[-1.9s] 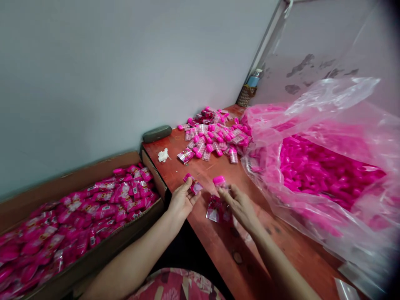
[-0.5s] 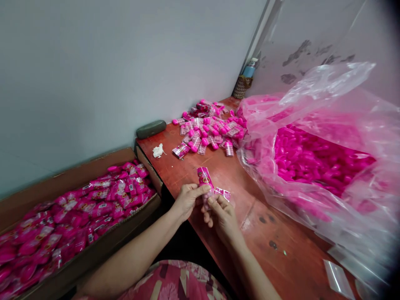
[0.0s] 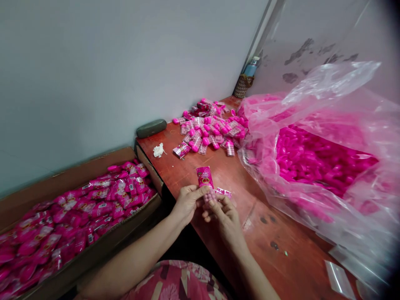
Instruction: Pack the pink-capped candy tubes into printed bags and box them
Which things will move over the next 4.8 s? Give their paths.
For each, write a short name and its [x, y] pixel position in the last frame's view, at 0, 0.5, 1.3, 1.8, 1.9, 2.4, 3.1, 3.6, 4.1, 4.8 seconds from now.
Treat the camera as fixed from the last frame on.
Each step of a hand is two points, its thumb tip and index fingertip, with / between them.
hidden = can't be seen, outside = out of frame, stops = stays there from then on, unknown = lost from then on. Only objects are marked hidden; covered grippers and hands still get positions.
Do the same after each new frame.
pink printed candy bag: hidden hidden [214, 199] [217, 198] [219, 197] [214, 187] [194, 177] [204, 178] [206, 181] [212, 180]
pink-capped candy tube: hidden hidden hidden hidden hidden hidden [228, 164] [216, 193] [217, 194] [216, 201]
left hand: [208, 186]/[208, 193] [207, 190]/[208, 198] [216, 204]/[220, 195] [217, 196]/[216, 186] [216, 193]/[218, 193] [215, 186]/[216, 193] [193, 173]/[194, 176] [202, 177]/[202, 179] [206, 177]/[206, 181] [219, 188]/[217, 196]
right hand: [211, 200]/[211, 197] [210, 202]/[211, 196] [236, 199]/[233, 204] [226, 190]/[228, 181] [226, 187]/[228, 179] [220, 176]/[222, 173] [227, 165]/[226, 172] [216, 199]/[214, 203] stops

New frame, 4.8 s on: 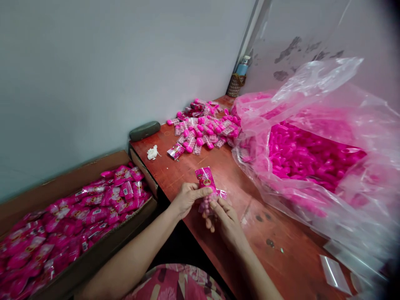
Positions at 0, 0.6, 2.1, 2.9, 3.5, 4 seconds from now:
pink printed candy bag: hidden hidden [202, 189] [186, 177] [198, 180] [208, 179]
pink-capped candy tube: hidden hidden hidden [215, 173] [206, 197] [211, 198]
left hand: [212, 189]/[211, 197] [210, 192]/[211, 199] [202, 188]/[203, 194] [184, 174]/[185, 178] [197, 179]/[197, 184] [210, 187]/[209, 192]
right hand: [212, 201]/[207, 207] [216, 204]/[214, 197] [210, 168]/[209, 167] [212, 176]/[212, 181] [205, 200]/[204, 206] [208, 201]/[207, 204]

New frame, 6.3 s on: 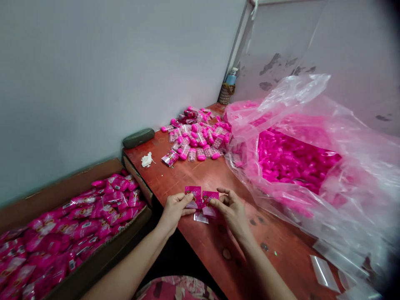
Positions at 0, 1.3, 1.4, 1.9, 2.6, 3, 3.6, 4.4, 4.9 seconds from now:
pink printed candy bag: [193, 197] [179, 185] [177, 186] [184, 185] [190, 185] [196, 188] [175, 184] hidden hidden
pink-capped candy tube: hidden [213, 177] [214, 178] [196, 200] [197, 200] [200, 200] [179, 186] hidden hidden
pink printed candy bag: hidden hidden hidden hidden hidden hidden hidden [207, 204] [199, 197]
left hand: [194, 195]/[197, 199] [177, 181]/[178, 183] [175, 181]/[177, 183] [181, 182]/[183, 185] [194, 190]/[193, 196] [202, 197]/[202, 204] [176, 191]/[181, 191] [207, 207]/[211, 198] [200, 193]/[200, 200]
right hand: [210, 201]/[214, 193] [215, 181]/[216, 181] [212, 184]/[213, 187] [194, 204]/[194, 207] [193, 206]/[194, 208] [198, 204]/[196, 208] [201, 202]/[202, 199] [216, 202]/[217, 195] [212, 168]/[212, 167]

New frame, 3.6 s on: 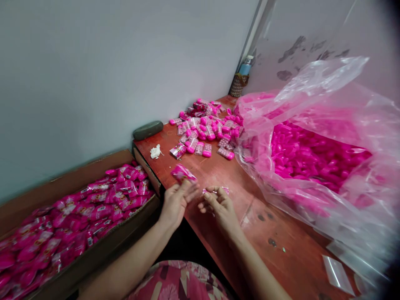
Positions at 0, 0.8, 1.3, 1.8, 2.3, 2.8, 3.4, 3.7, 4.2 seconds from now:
pink printed candy bag: hidden [214, 196] [207, 189] [191, 179] [187, 176] [194, 177] [198, 177] [201, 179] [197, 179]
pink-capped candy tube: [226, 153] [226, 153] [226, 153] [220, 164] [215, 168] [205, 190] [204, 190] [205, 193] [202, 194]
left hand: [184, 181]/[189, 182] [215, 199]/[219, 190] [208, 185]/[207, 191] [192, 176]/[191, 179] [185, 174]/[184, 175] [191, 174]/[191, 176] [197, 176]/[199, 182] [205, 183]/[204, 190] [202, 185]/[204, 190]
right hand: [208, 193]/[210, 191] [223, 194]/[224, 188] [221, 161]/[220, 160] [224, 159]/[222, 153] [215, 171]/[216, 173] [204, 196]/[206, 194] [203, 197]/[204, 196] [204, 198]/[205, 197] [206, 201]/[209, 192]

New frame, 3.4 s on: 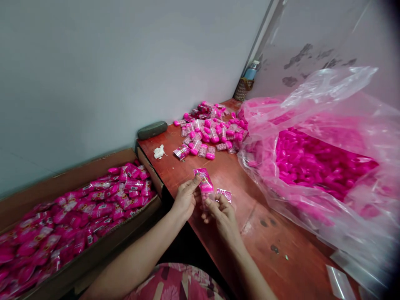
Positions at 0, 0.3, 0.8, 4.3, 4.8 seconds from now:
large plastic sack of pink pieces: [321, 160] [321, 160] [321, 160] [342, 158] [336, 154]
left hand: [202, 178]/[203, 184] [210, 186]/[208, 193] [207, 187]/[208, 193] [192, 192]/[196, 192] [212, 209]/[213, 197]
right hand: [207, 200]/[208, 199] [208, 201]/[209, 200] [210, 204]/[213, 195] [338, 163]/[344, 163] [259, 205]/[261, 192]

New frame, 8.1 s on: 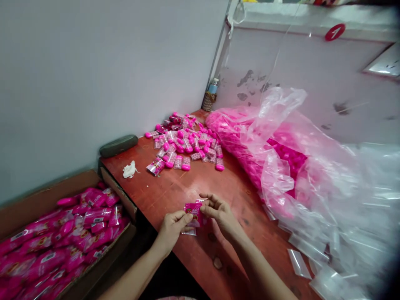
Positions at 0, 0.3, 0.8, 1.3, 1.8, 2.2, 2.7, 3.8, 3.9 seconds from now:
pink printed candy bag: [194, 212] [189, 210] [187, 200] [194, 194] [197, 195] [198, 195] [203, 202] hidden hidden
pink-capped candy tube: [219, 164] [219, 165] [221, 180] [207, 210] [206, 212] [204, 212] [206, 214] hidden hidden
left hand: [192, 214]/[195, 220] [189, 209]/[191, 217] [187, 196]/[186, 201] [193, 193]/[192, 196] [204, 201]/[202, 202] [207, 205]/[206, 209] [208, 211]/[210, 218] [189, 224]/[193, 214] [190, 224]/[193, 212]
right hand: [201, 208]/[199, 198] [223, 167]/[216, 161] [222, 183]/[225, 182] [209, 217]/[209, 215] [206, 219]/[207, 221] [205, 219]/[207, 222] [207, 220]/[208, 218] [208, 220]/[207, 221] [205, 219]/[205, 211]

